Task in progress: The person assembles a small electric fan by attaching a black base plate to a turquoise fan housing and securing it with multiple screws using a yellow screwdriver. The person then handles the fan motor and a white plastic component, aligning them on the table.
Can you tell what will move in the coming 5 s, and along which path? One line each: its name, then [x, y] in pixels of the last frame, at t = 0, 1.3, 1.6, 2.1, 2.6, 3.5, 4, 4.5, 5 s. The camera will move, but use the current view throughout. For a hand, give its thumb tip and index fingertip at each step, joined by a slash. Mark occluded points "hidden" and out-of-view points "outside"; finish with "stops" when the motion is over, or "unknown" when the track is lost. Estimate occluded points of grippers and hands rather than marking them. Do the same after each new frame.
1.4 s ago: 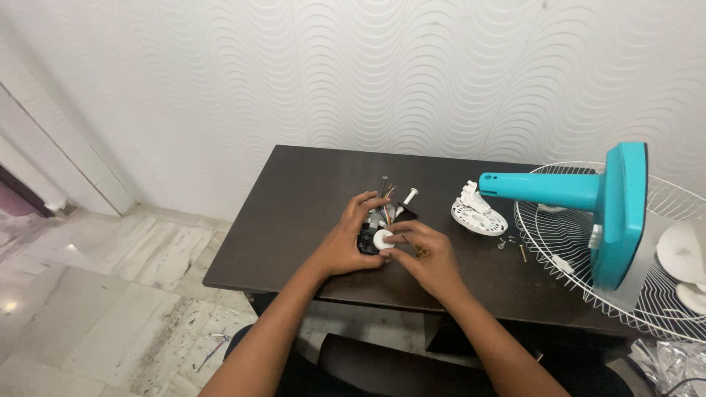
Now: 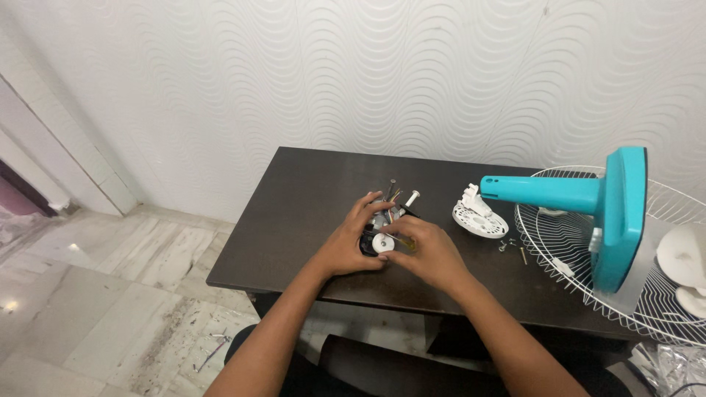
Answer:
metal fan motor: [378, 227] [355, 206] [367, 219] [370, 218] [374, 216] [369, 217] stops
white round plastic gear: [383, 244] [439, 236] [420, 226] [370, 236] [370, 238] [397, 231] [413, 220] [402, 222] [400, 223]
yellow screwdriver: [399, 239] [467, 232] [454, 236] [393, 243] [384, 243] [421, 232] [441, 227] [417, 217] [426, 217]
left hand: [384, 263]/[392, 205] [368, 236]/[360, 187] [372, 246]/[371, 192] [376, 252]/[372, 186] [376, 255]/[373, 186] [385, 239]/[357, 194] [382, 249]/[357, 190] [383, 251]/[360, 200] [381, 250]/[359, 201]
right hand: [383, 258]/[384, 233] [447, 229]/[443, 241] [429, 229]/[426, 222] [378, 247]/[377, 236] [373, 256]/[376, 239] [393, 242]/[394, 217] [410, 230]/[414, 206] [401, 236]/[399, 210] [402, 232]/[422, 235]

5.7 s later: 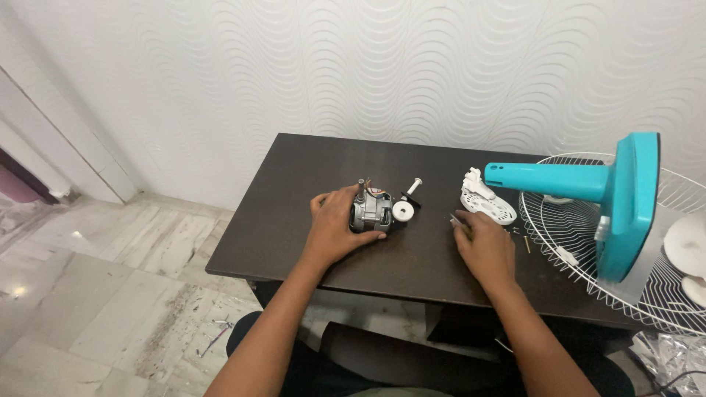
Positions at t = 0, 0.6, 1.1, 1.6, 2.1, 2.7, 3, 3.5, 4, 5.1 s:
yellow screwdriver: [463, 227] [456, 227] [454, 229] [451, 237] [449, 231] [456, 209] [444, 196] [431, 194] [417, 197] [421, 207]
small silver screw: hidden hidden hidden hidden hidden [429, 206] [414, 203] [406, 201] hidden hidden
left hand: [383, 238]/[359, 186] [384, 238]/[361, 185] [384, 234]/[360, 187] [388, 233]/[359, 174] [394, 232]/[394, 196] [400, 226]/[391, 204] [401, 227]/[390, 203] [401, 229]/[391, 203] [400, 227]/[391, 201] [396, 232]/[391, 200]
right hand: [456, 227]/[459, 216] [453, 231]/[454, 222] [451, 234]/[454, 227] [443, 240]/[446, 230] [440, 234]/[445, 226] [430, 206]/[430, 200] [416, 204]/[418, 197] [410, 206]/[407, 194] [412, 206]/[406, 197] [408, 216]/[405, 209]

